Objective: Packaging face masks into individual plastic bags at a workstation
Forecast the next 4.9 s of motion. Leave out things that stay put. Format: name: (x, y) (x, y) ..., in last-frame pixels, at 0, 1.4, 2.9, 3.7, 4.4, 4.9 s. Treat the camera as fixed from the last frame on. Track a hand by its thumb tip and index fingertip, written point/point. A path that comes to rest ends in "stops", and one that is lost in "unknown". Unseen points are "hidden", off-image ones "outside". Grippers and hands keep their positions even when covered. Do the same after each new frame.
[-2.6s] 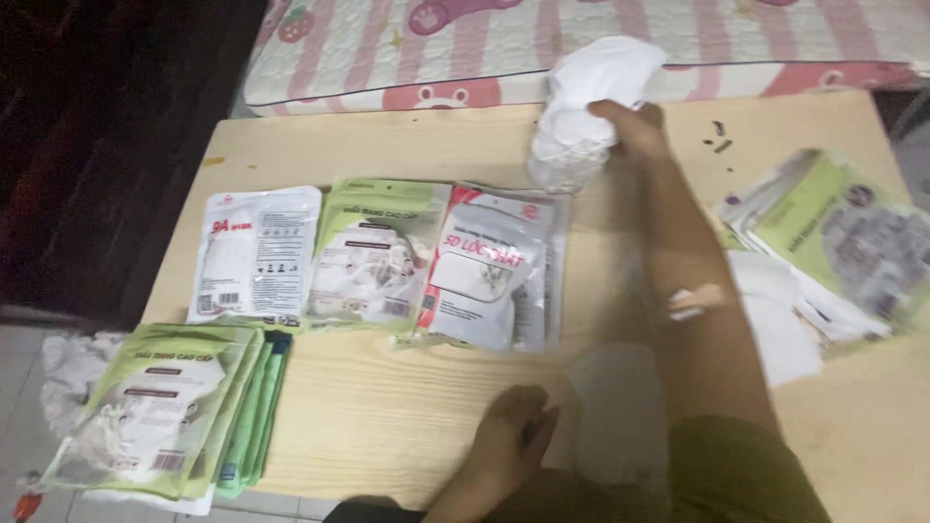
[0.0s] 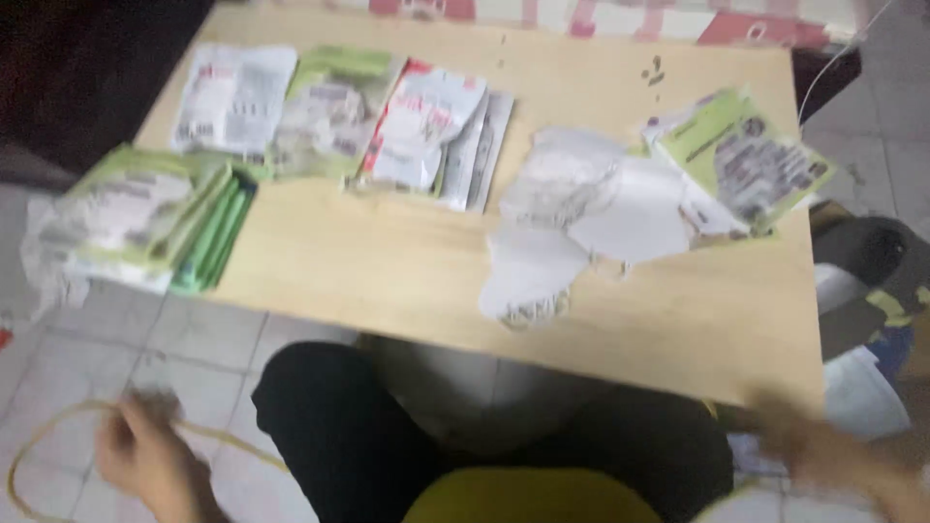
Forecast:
small stack of white face masks: (530, 270) (520, 254) (493, 241) (513, 265) stops
left hand: (128, 401)/(158, 401) (500, 222)/(515, 216) (456, 214)/(468, 206) (474, 230)/(490, 227) (483, 221)/(490, 234) (479, 230)/(489, 237)
right hand: (862, 397)/(852, 387) (534, 229)/(535, 224) (598, 233)/(599, 204) (537, 239)/(542, 225) (529, 234)/(533, 224) (546, 228)/(549, 226)

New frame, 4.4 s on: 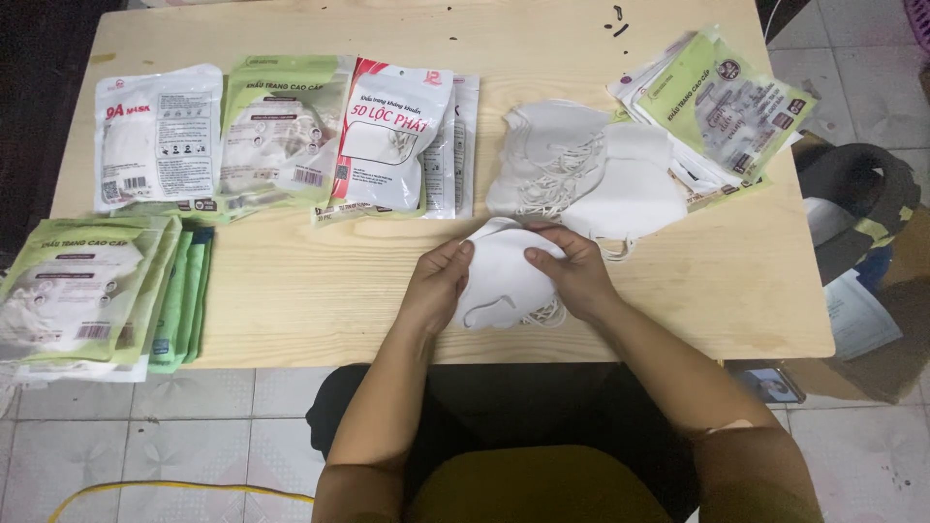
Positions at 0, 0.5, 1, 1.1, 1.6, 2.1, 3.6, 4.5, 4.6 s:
small stack of white face masks: (506, 270) (509, 273) (483, 266) (471, 260) (467, 262) (477, 267) (499, 267) (498, 269) (482, 261)
left hand: (472, 240)/(481, 254) (468, 246)/(479, 252) (449, 238)/(463, 229) (430, 233)/(442, 221) (427, 237)/(437, 225) (446, 235)/(458, 224) (465, 248)/(479, 243) (468, 247)/(479, 239) (443, 236)/(455, 225)
right hand: (526, 251)/(529, 239) (544, 241)/(547, 239) (551, 237)/(563, 217) (549, 254)/(563, 216) (547, 258)/(559, 215) (553, 261)/(556, 226) (555, 228)/(551, 218) (541, 234)/(535, 224) (555, 233)/(557, 214)

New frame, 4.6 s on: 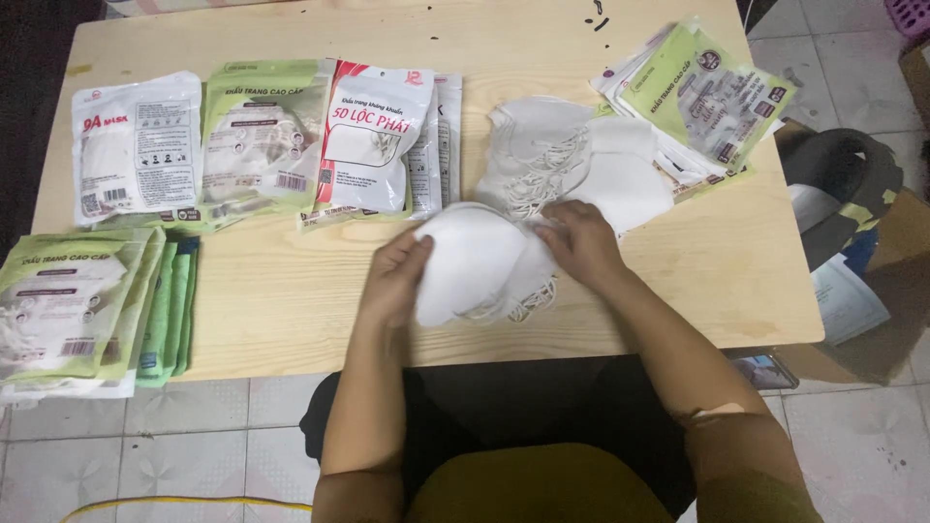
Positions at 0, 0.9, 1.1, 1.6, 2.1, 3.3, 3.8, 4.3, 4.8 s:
small stack of white face masks: (468, 260) (472, 262) (496, 269) (457, 255) (455, 259) (452, 258) (457, 261) (491, 273) (461, 260)
left hand: (428, 236)/(440, 225) (439, 238)/(450, 228) (457, 245)/(466, 234) (415, 231)/(423, 216) (414, 233)/(421, 219) (405, 232)/(413, 215) (416, 236)/(421, 222) (459, 250)/(465, 234) (417, 235)/(422, 219)
right hand: (541, 228)/(542, 210) (591, 212)/(594, 198) (539, 230)/(544, 227) (541, 241)/(550, 213) (581, 217)/(583, 206) (532, 258)/(541, 213) (620, 202)/(626, 193) (534, 246)/(538, 239) (538, 247)/(546, 215)

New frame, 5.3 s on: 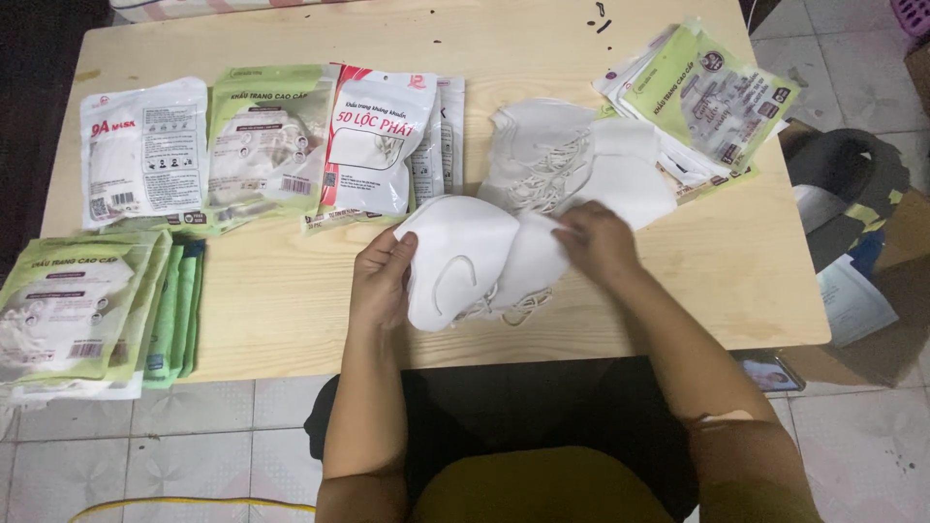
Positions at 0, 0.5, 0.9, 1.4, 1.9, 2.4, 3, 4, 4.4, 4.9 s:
small stack of white face masks: (456, 259) (470, 269) (495, 273) (455, 254) (451, 257) (488, 272) (501, 274) (473, 268) (470, 267) (511, 269)
left hand: (412, 233)/(416, 217) (451, 243)/(454, 229) (463, 251)/(466, 235) (403, 233)/(405, 214) (397, 236)/(399, 217) (459, 246)/(462, 231) (472, 253)/(470, 230) (443, 258)/(443, 238) (441, 260)/(445, 246) (468, 242)/(483, 233)
right hand: (557, 230)/(557, 218) (567, 221)/(574, 213) (535, 232)/(540, 231) (537, 252)/(547, 217) (587, 231)/(592, 214) (564, 238)/(571, 234) (536, 250)/(542, 247) (534, 256)/(544, 234) (627, 205)/(633, 191) (552, 236)/(553, 218)

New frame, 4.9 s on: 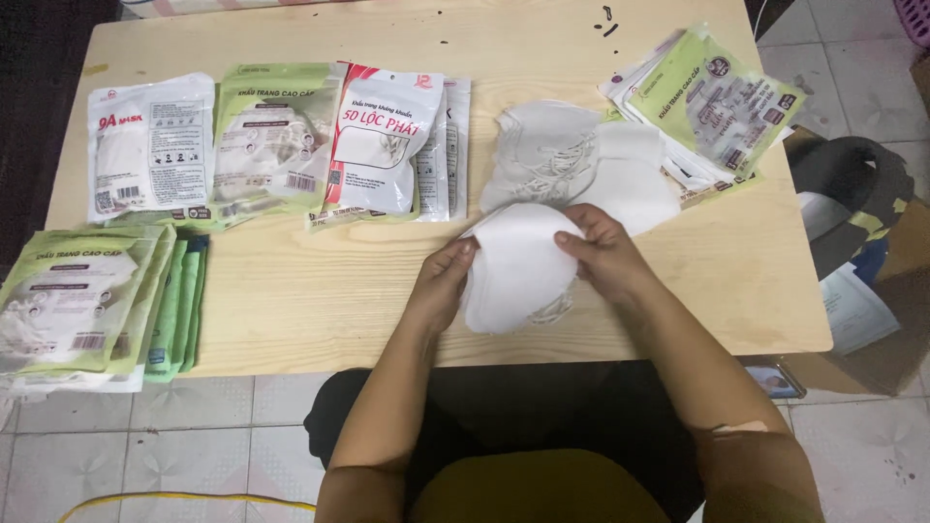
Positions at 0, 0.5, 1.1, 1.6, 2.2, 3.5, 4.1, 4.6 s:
left hand: (472, 241)/(488, 233) (472, 241)/(483, 240) (467, 251)/(482, 258) (477, 252)/(489, 263) (484, 256)/(495, 265) (484, 247)/(494, 244) stops
right hand: (556, 237)/(558, 219) (546, 237)/(548, 229) (554, 235)/(551, 224) (528, 254)/(534, 232) (542, 251)/(542, 240) (548, 234)/(553, 223) (606, 194)/(614, 178) (619, 209)/(667, 161)

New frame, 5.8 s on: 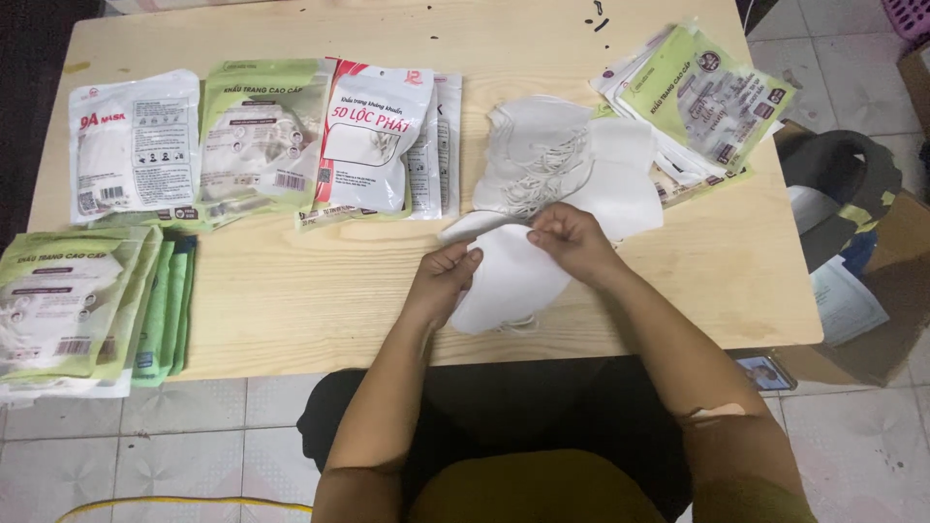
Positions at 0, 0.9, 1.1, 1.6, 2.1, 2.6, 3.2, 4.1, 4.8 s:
white face mask: (616, 198) (616, 198) (596, 201) (593, 212) (508, 276) hidden hidden hidden hidden
white face mask: hidden hidden hidden hidden (611, 168) (611, 168) (605, 214) (511, 265) hidden
left hand: (479, 254)/(487, 245) (483, 250)/(490, 240) (474, 249)/(481, 235) (472, 259)/(483, 244) (482, 250)/(485, 245) (470, 244)/(476, 236) (476, 247)/(489, 238) (461, 239)/(476, 234) (466, 239)/(479, 237)
right hand: (531, 238)/(533, 227) (590, 189)/(598, 174) (613, 206)/(651, 168) (618, 190)/(627, 183) (520, 240)/(521, 229) (596, 205)/(595, 188) (612, 212)/(641, 172) (530, 233)/(535, 234) (613, 205)/(640, 167)

